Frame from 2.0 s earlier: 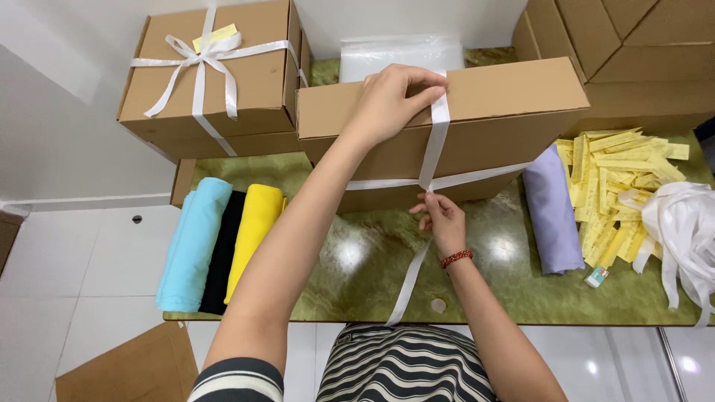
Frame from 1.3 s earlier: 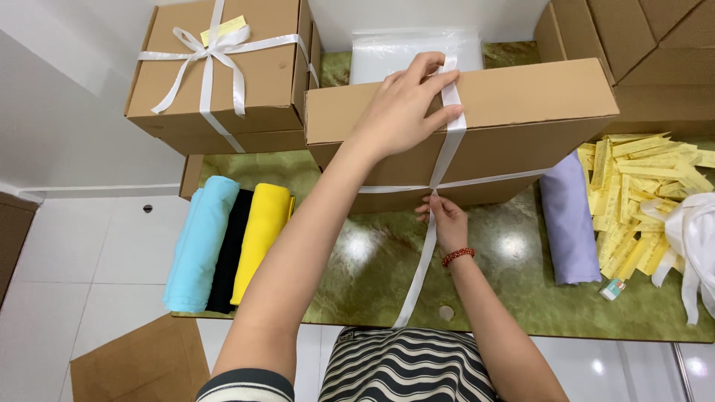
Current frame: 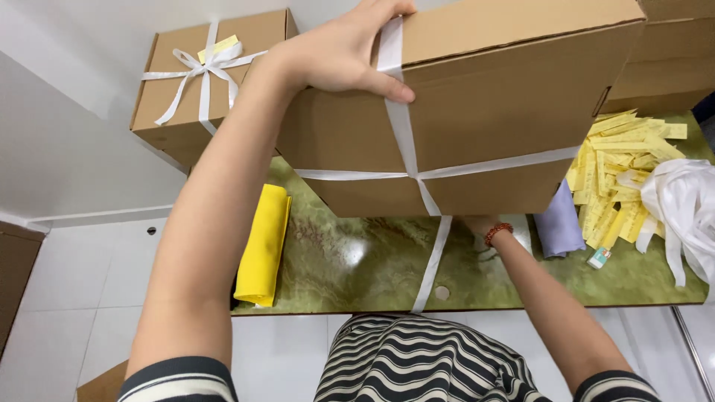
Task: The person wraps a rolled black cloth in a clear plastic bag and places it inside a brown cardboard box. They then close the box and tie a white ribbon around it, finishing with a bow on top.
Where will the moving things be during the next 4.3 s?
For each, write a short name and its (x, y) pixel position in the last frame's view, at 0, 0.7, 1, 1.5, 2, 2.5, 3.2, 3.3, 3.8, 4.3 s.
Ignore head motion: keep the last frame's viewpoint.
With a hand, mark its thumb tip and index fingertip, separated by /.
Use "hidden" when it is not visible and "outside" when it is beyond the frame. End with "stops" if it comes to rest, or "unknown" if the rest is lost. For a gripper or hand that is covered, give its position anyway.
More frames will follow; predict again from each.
brown cardboard box: (452, 112) (417, 196) (398, 173) (412, 184) (411, 186) (415, 182) (415, 182) (416, 181) (417, 179) (415, 175)
white ribbon: (413, 175) (439, 123) (394, 135) (408, 177) (419, 186) (418, 181) (418, 182) (419, 180) (419, 178) (424, 187)
left hand: (404, 102)/(417, 27) (376, 233)/(412, 146) (369, 220)/(396, 167) (421, 247)/(436, 235) (414, 240)/(419, 222) (352, 190)/(334, 171) (331, 184)/(331, 185) (332, 181)/(332, 182) (346, 183)/(326, 170) (415, 208)/(397, 188)
right hand: (441, 204)/(446, 202) (450, 72)/(439, 71) (451, 41)/(434, 33) (409, 147)/(402, 141) (431, 247)/(411, 240) (490, 166)/(491, 152) (503, 174)/(502, 175) (504, 173)/(504, 171) (479, 144)/(477, 127) (423, 121)/(417, 115)

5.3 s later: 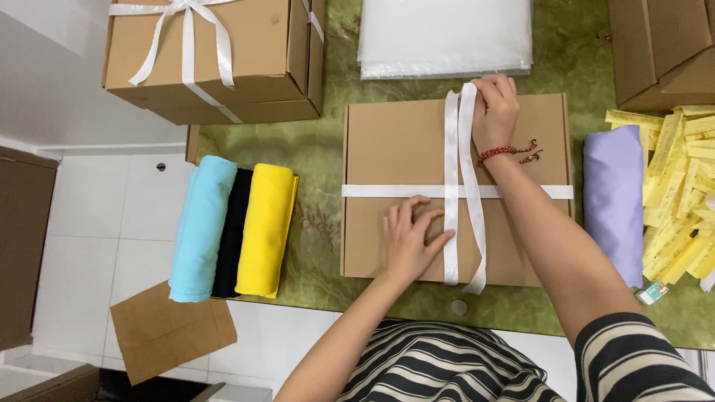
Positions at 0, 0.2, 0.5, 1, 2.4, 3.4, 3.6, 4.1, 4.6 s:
brown cardboard box: (456, 191) (458, 196) (461, 209) (460, 214) (460, 214) (463, 175) (463, 175) (468, 176) (468, 176)
white ribbon: (458, 191) (459, 196) (462, 209) (468, 216) (455, 216) (459, 175) (464, 175) (465, 171) (462, 169)
left hand: (451, 231)/(441, 215) (453, 237)/(441, 226) (459, 251)/(444, 243) (466, 235)/(454, 218) (439, 190)/(437, 181) (454, 267)/(452, 214) (455, 233)/(450, 225) (464, 206)/(455, 191) (459, 209)/(454, 192)
right hand: (477, 85)/(468, 88) (477, 91)/(467, 93) (487, 97)/(473, 101) (514, 167)/(493, 159) (452, 259)/(448, 263) (451, 200)/(448, 205) (457, 207)/(455, 207) (458, 279)/(454, 281) (518, 195)/(521, 178)

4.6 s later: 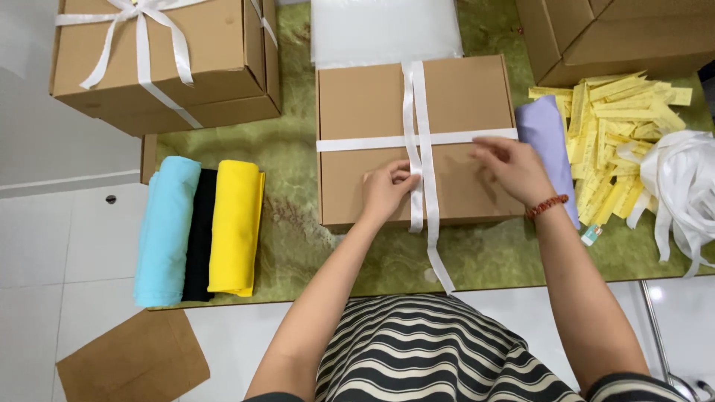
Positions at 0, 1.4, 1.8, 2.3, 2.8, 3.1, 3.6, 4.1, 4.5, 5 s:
left hand: (420, 177)/(414, 164) (419, 168)/(417, 159) (419, 168)/(418, 162) (423, 147)/(421, 146) (434, 127)/(430, 129) (415, 92)/(411, 91) (391, 86)/(375, 62) (463, 159)/(455, 166) (439, 71)/(434, 84) (399, 125)/(398, 119)
right hand: (468, 156)/(469, 144) (429, 63)/(425, 61) (436, 79)/(433, 72) (425, 129)/(423, 138) (422, 157)/(422, 165) (417, 168)/(418, 179) (415, 163)/(413, 174) (437, 111)/(434, 113) (436, 158)/(436, 158) (441, 78)/(441, 79)

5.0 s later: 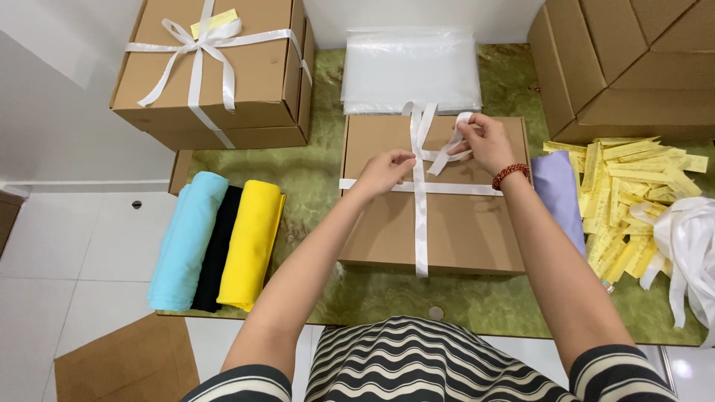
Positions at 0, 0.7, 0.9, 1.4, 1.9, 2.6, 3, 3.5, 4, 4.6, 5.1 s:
white ribbon: (421, 185) (424, 184) (424, 184) (426, 185) (429, 189) (430, 193) (430, 195) (430, 195) (425, 197) (431, 199) (437, 198)
left hand: (414, 162)/(414, 156) (427, 181)/(432, 176) (423, 178)/(428, 173) (434, 204)/(433, 196) (433, 197)/(431, 194) (424, 226)/(420, 208) (424, 225)/(408, 202) (426, 227)/(421, 228) (418, 205)/(412, 205) (415, 216)/(414, 225) (402, 180)/(404, 181)
right hand: (457, 123)/(457, 125) (453, 125)/(453, 128) (449, 128)/(449, 132) (437, 154)/(436, 155) (441, 205)/(438, 198) (440, 284)/(435, 287) (442, 289)/(434, 301) (435, 207)/(429, 198) (435, 254)/(427, 264) (427, 200)/(415, 205) (443, 235)/(423, 240)

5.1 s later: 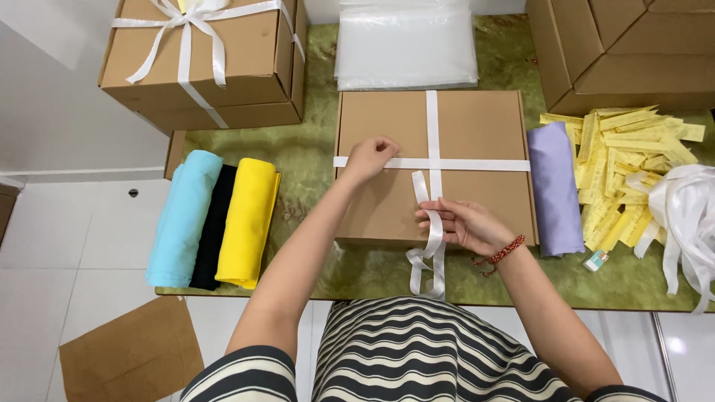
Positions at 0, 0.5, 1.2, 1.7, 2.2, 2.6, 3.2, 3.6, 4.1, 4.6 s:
left hand: (398, 148)/(400, 150) (410, 154)/(411, 143) (439, 113)/(418, 91) (438, 83)/(417, 99) (446, 182)/(427, 171) (449, 176)/(442, 177) (439, 160)/(429, 160) (432, 170)/(426, 158) (418, 167)/(421, 145) (420, 181)/(438, 181)
right hand: (439, 200)/(419, 206) (429, 184)/(414, 185) (427, 109)/(431, 114) (418, 122)/(422, 125) (420, 99)/(431, 102) (429, 88)/(435, 89) (434, 90)/(427, 96) (428, 88)/(428, 94) (467, 87)/(458, 97) (517, 155)/(515, 159)

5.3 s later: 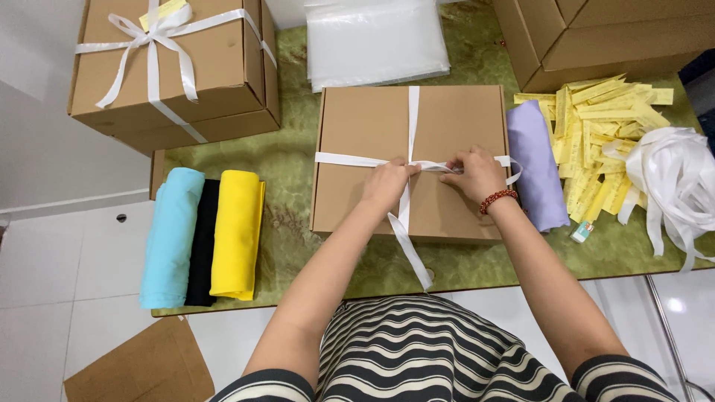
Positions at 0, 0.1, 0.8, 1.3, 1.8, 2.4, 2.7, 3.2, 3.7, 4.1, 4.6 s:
brown cardboard box: (412, 162) (412, 162) (412, 162) (412, 162) (412, 162) (405, 190) (403, 188) (408, 194) (410, 202) stops
white ribbon: (414, 165) (414, 166) (413, 165) (411, 168) (407, 163) (403, 192) (400, 188) (407, 194) (409, 207) (409, 203) (406, 200)
left hand: (400, 174)/(419, 171) (400, 174)/(419, 172) (401, 176)/(418, 173) (400, 177)/(417, 174) (398, 164)/(397, 162) (382, 179)/(379, 186) (381, 159)/(379, 170) (413, 164)/(411, 175) (415, 195)/(419, 201) (415, 203)/(426, 191) (420, 197)/(429, 197)
right hand: (438, 179)/(449, 170) (434, 175)/(446, 171) (438, 174)/(442, 167) (440, 162)/(449, 162) (448, 178)/(447, 181) (452, 208)/(454, 216) (445, 173)/(447, 192) (429, 163)/(431, 183) (423, 197)/(418, 205) (416, 204)/(406, 192) (413, 202)/(402, 196)

